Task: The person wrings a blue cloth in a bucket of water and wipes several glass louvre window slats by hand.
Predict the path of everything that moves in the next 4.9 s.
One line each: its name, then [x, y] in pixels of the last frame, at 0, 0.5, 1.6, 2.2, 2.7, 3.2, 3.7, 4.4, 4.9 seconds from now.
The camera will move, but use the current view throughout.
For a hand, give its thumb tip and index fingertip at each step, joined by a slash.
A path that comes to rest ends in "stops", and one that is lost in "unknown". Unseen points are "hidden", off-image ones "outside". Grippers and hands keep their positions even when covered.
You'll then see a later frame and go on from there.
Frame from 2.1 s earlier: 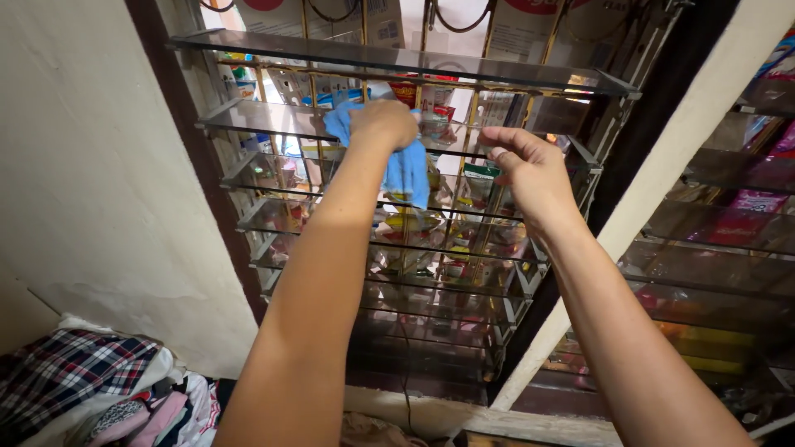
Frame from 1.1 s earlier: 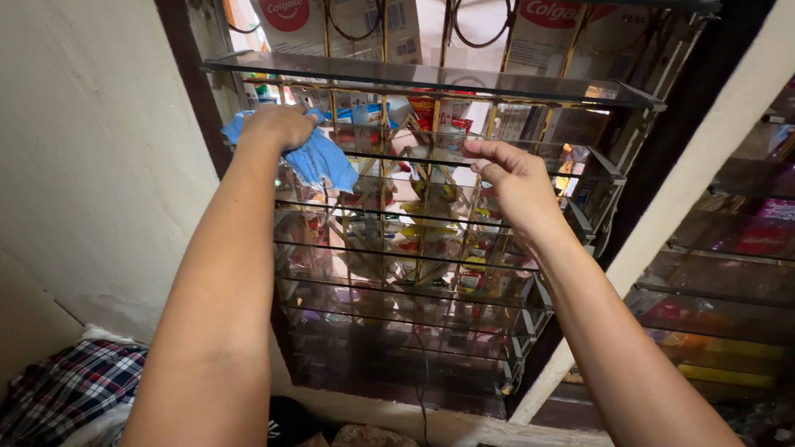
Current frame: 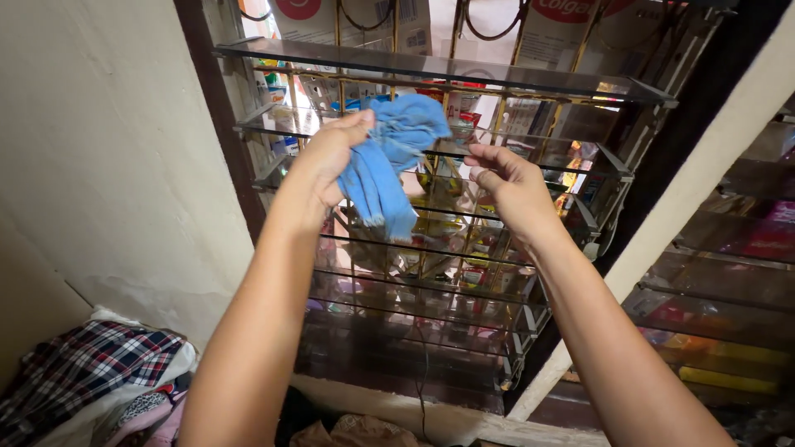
blue cloth: [389, 158] [453, 166] [563, 155] [614, 84] [604, 84] [585, 84] [567, 69] stops
left hand: [370, 114]/[390, 114] [416, 112]/[441, 104] [559, 155]/[553, 111] [602, 36]/[628, 15] [668, 67]/[667, 45] [645, 88]/[636, 83] [640, 82]/[643, 69] [655, 77]/[648, 73] [655, 71]/[643, 76]
right hand: [476, 169]/[468, 150] [515, 161]/[515, 165] [614, 121]/[610, 127] [696, 84]/[696, 50] [722, 89]/[727, 45] [672, 95]/[677, 57] [667, 95]/[668, 79] [672, 103]/[676, 90] [666, 102]/[672, 93]

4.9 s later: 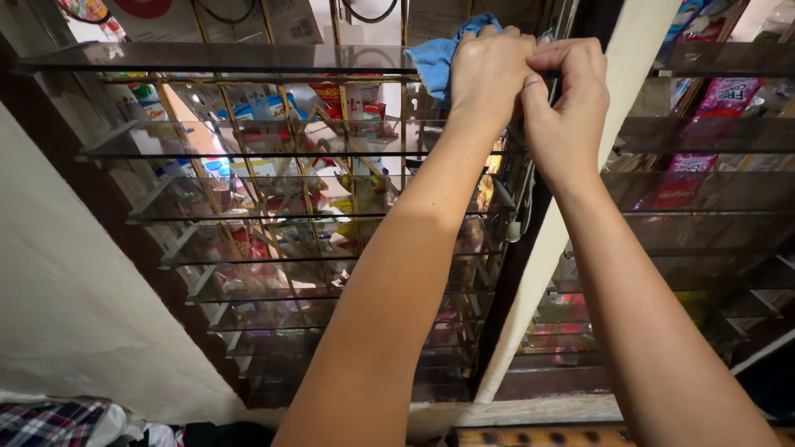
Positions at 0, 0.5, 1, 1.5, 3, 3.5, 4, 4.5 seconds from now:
blue cloth: [450, 56] [438, 50] [434, 30] [438, 31] [294, 43] [341, 39] [347, 64] [267, 80]
left hand: [530, 52]/[522, 58] [514, 55]/[511, 48] [516, 41]/[518, 27] [511, 46]/[513, 20] [343, 27]/[336, 28] [423, 33]/[414, 15] [370, 28]/[375, 19] [302, 33]/[294, 29]
right hand: [536, 83]/[539, 74] [527, 66]/[532, 55] [526, 22]/[536, 1] outside [460, 9]/outside outside outside [389, 16]/outside

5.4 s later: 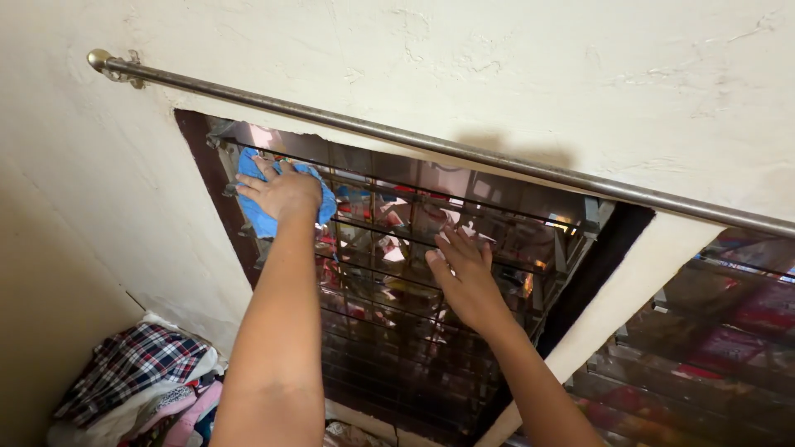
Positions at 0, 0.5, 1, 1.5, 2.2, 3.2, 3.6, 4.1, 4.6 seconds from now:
blue cloth: [276, 192] [324, 222] [354, 211] [384, 183] [503, 191] [228, 146] [234, 161] [358, 196] [493, 200]
left hand: [297, 170]/[279, 158] [346, 205]/[332, 191] [329, 199]/[314, 198] [470, 178]/[460, 170] [596, 210]/[594, 198] [300, 112]/[279, 94] [296, 128]/[278, 121] [416, 187]/[408, 177] [588, 201]/[577, 184]
right hand: [433, 258]/[439, 237] [428, 259]/[442, 233] [449, 249]/[447, 227] [438, 266]/[443, 234] [437, 285]/[446, 239] [436, 281]/[441, 240] [436, 282]/[442, 239] [463, 277]/[474, 234] [558, 294]/[570, 252]

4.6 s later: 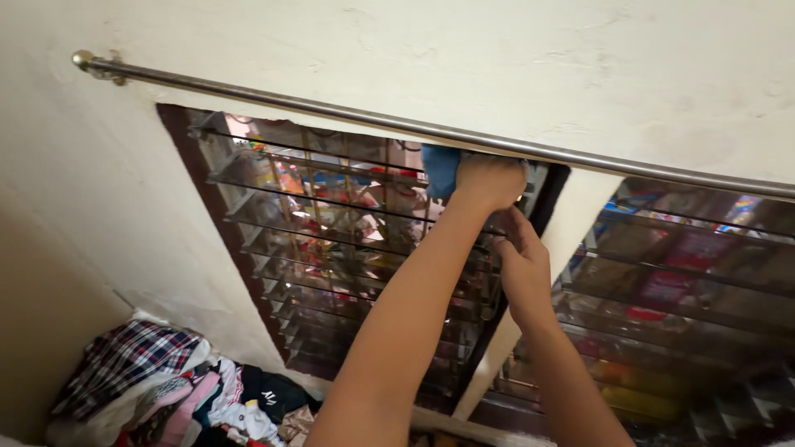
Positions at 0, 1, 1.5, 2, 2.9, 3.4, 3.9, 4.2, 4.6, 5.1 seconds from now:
blue cloth: [447, 169] [510, 255] [495, 293] [504, 316] [474, 320] [482, 322] [439, 287] [464, 217] [464, 219] [481, 217]
left hand: [523, 163]/[516, 151] [483, 225]/[505, 213] [459, 265]/[486, 257] [440, 291]/[455, 292] [449, 260]/[459, 254] [422, 309]/[415, 294] [409, 269]/[407, 255] [482, 228]/[460, 192] [476, 196]/[466, 183] [500, 230]/[505, 210]
right hand: [499, 241]/[509, 207] [544, 268]/[540, 248] [557, 280]/[550, 282] [588, 265]/[585, 268] [516, 307]/[501, 288] [536, 295]/[510, 283] [520, 285]/[502, 279] [525, 256]/[502, 245] [538, 261]/[520, 248] [550, 263]/[529, 252]

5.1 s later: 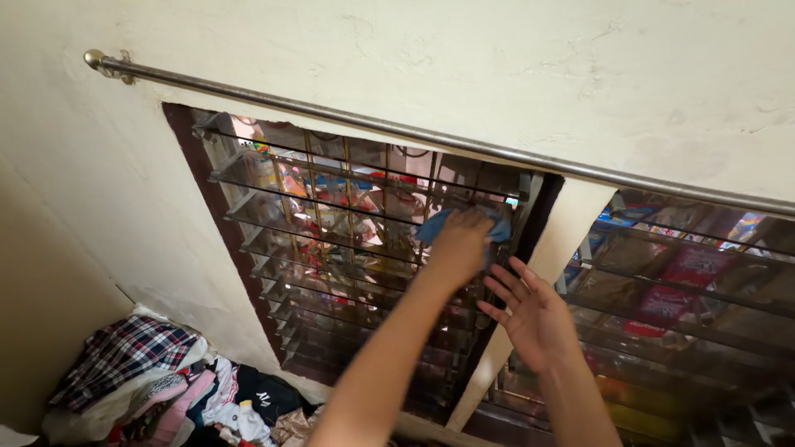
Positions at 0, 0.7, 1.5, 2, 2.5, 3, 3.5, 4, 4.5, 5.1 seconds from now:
blue cloth: [466, 225] [418, 204] [474, 235] [365, 174] [446, 169] [404, 166] [194, 143] [183, 146] [199, 155] [255, 169]
left hand: [484, 239]/[489, 219] [451, 232]/[448, 217] [463, 260]/[479, 246] [416, 174]/[411, 173] [520, 172]/[515, 153] [492, 168]/[470, 159] [268, 129]/[262, 114] [256, 108]/[233, 92] [242, 121]/[230, 116] [281, 174]/[255, 155]
right hand: [530, 271]/[511, 260] [524, 274]/[504, 264] [508, 266]/[487, 258] [505, 267]/[485, 259] [508, 266]/[486, 257] [499, 249]/[478, 239] [489, 247]/[470, 239] [477, 242]/[460, 233] [461, 245]/[442, 238] [456, 258]/[439, 252]

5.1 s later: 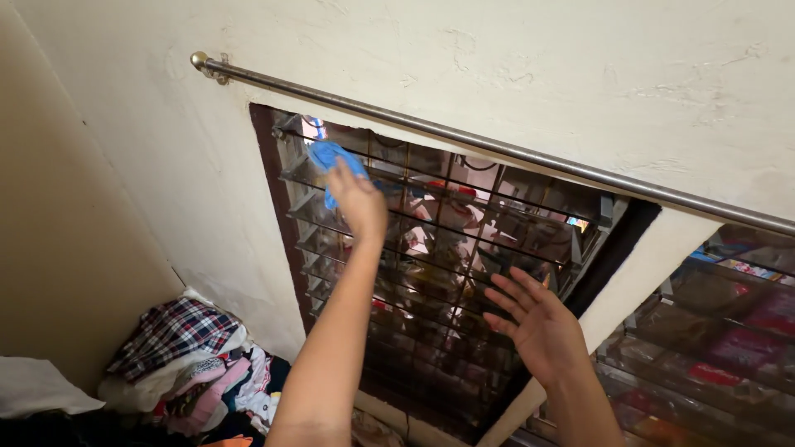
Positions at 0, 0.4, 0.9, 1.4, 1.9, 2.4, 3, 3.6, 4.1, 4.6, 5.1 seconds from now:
blue cloth: [337, 168] [375, 185] [479, 218] [402, 185] [401, 188] [401, 188] [397, 200] [391, 212] [408, 240] [420, 255] [437, 253]
left hand: [360, 175]/[338, 154] [401, 198]/[396, 194] [477, 247]/[488, 231] [405, 207]/[406, 194] [416, 210]/[409, 200] [416, 202]/[410, 195] [413, 214]/[407, 206] [406, 221]/[401, 215] [409, 250]/[410, 241] [410, 274]/[417, 264] [426, 292]/[439, 271]
right hand: [536, 280]/[513, 270] [543, 285]/[521, 275] [524, 288]/[504, 277] [527, 281]/[507, 271] [510, 258]/[507, 236] [469, 267]/[483, 234] [460, 285]/[476, 246] [448, 289]/[468, 252] [434, 293]/[459, 260] [436, 317]/[456, 287] [439, 320]/[457, 289]

